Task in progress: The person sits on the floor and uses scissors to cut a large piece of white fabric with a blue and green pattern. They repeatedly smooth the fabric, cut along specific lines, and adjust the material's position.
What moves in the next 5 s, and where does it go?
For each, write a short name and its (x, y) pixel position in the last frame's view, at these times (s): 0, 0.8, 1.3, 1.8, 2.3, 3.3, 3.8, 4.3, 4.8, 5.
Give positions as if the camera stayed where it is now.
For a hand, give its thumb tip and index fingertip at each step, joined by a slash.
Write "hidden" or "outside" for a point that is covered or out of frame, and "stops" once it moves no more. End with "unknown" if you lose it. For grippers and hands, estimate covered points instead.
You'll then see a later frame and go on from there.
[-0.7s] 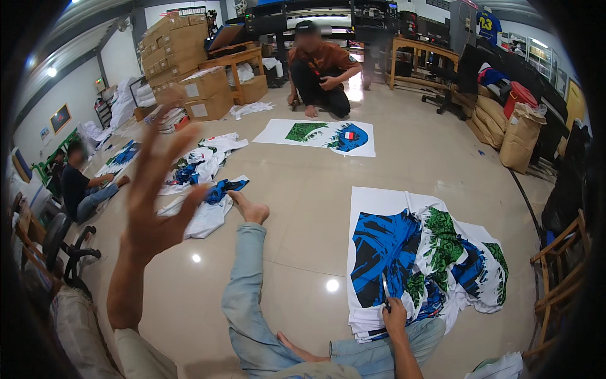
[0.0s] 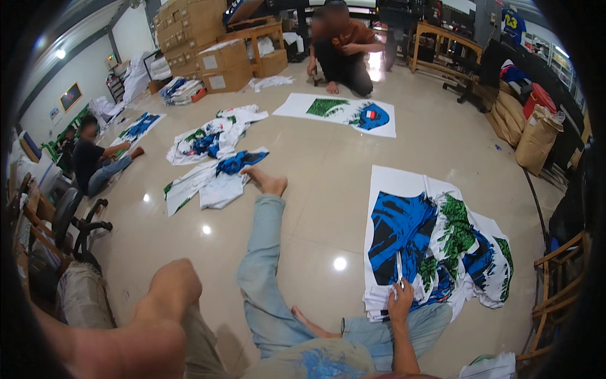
left hand: (243, 178)/(212, 156) (269, 176)/(240, 164) (276, 171)/(248, 163) (273, 171)/(247, 163) (274, 171)/(246, 161) (273, 171)/(243, 163) (281, 168)/(255, 157) (251, 185)/(235, 168) (261, 255)/(247, 247) (258, 255)/(245, 247)
right hand: (393, 293)/(395, 285) (394, 292)/(395, 285) (393, 292)/(392, 285) (392, 290)/(392, 284) (405, 220)/(407, 219) (394, 295)/(394, 293) (400, 282)/(399, 283) (384, 294)/(385, 294) stops

